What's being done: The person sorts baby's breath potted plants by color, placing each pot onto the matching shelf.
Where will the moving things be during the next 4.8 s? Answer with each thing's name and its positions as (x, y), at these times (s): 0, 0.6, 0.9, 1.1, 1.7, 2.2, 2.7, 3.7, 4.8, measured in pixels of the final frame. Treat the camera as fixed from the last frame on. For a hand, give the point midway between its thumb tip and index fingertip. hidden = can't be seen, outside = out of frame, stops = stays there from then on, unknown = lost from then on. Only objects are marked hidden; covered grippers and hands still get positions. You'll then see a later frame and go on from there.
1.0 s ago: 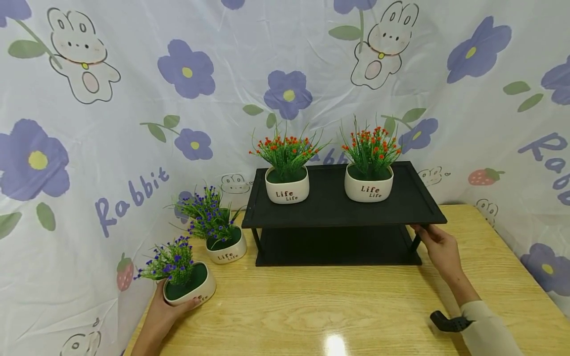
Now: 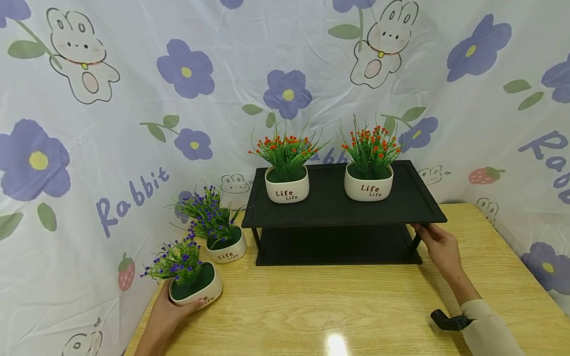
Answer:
purple baby's breath in white pot: (191, 278) (211, 274) (225, 272) (235, 270) (273, 265) (305, 261) (338, 259) (380, 263) (380, 250)
left hand: (186, 283) (205, 279) (219, 275) (227, 273) (265, 268) (296, 261) (327, 260) (363, 265) (365, 248)

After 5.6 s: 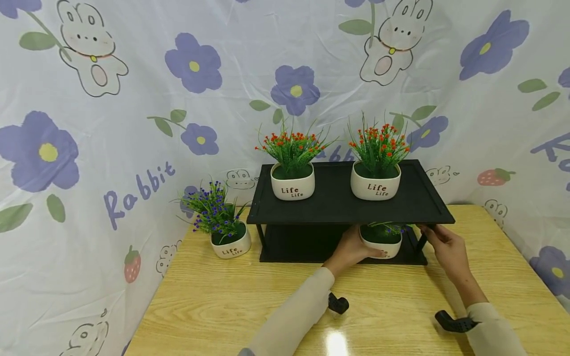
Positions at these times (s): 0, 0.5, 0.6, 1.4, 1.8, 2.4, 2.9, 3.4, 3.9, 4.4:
left hand: (370, 233) (369, 224) (370, 222) (376, 221) (375, 222) (372, 219) (357, 222) (338, 224) (318, 227) (293, 237)

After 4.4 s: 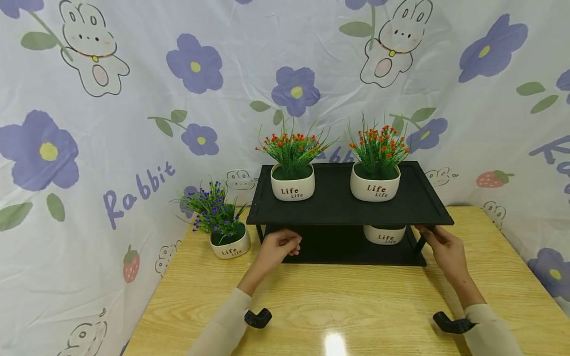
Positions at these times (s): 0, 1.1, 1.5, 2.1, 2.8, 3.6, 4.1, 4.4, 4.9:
purple baby's breath in white pot: (227, 233) (227, 233) (227, 233) (227, 234) (230, 236) (230, 237) (224, 241) (216, 244) (212, 239)
left hand: (292, 238) (217, 245) (198, 241) (214, 240) (223, 236) (225, 237) (219, 242) (213, 247) (212, 242)

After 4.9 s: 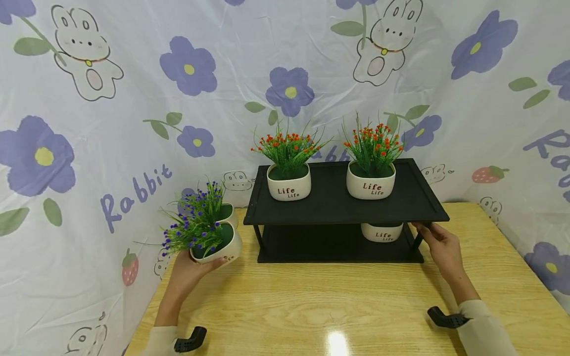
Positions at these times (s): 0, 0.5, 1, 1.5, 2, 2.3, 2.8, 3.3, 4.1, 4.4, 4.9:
purple baby's breath in white pot: (210, 240) (219, 239) (234, 245) (260, 248) (291, 252) (309, 257) (332, 259) (337, 258) (338, 245) (338, 240) (337, 235)
left hand: (210, 244) (219, 243) (231, 250) (255, 249) (285, 251) (304, 258) (325, 260) (329, 258) (327, 243) (326, 236) (327, 226)

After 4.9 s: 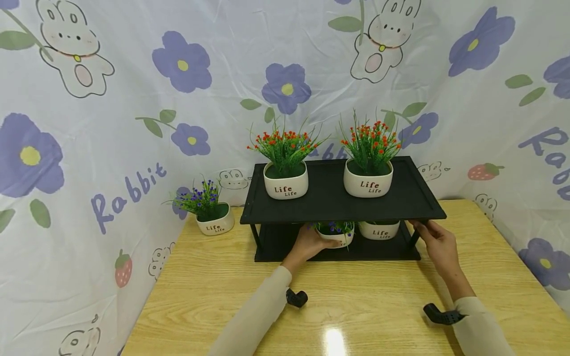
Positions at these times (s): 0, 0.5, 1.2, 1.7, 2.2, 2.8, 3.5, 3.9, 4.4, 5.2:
left hand: (324, 225) (327, 216) (329, 216) (327, 217) (328, 220) (318, 219) (294, 218) (286, 225) (267, 233) (233, 229)

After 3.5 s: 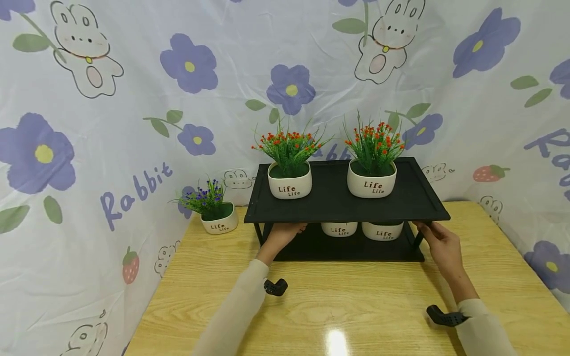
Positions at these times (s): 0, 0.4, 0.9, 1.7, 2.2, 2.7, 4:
left hand: (298, 218) (290, 225) (271, 233) (237, 228) (218, 224) (201, 219) (208, 215)

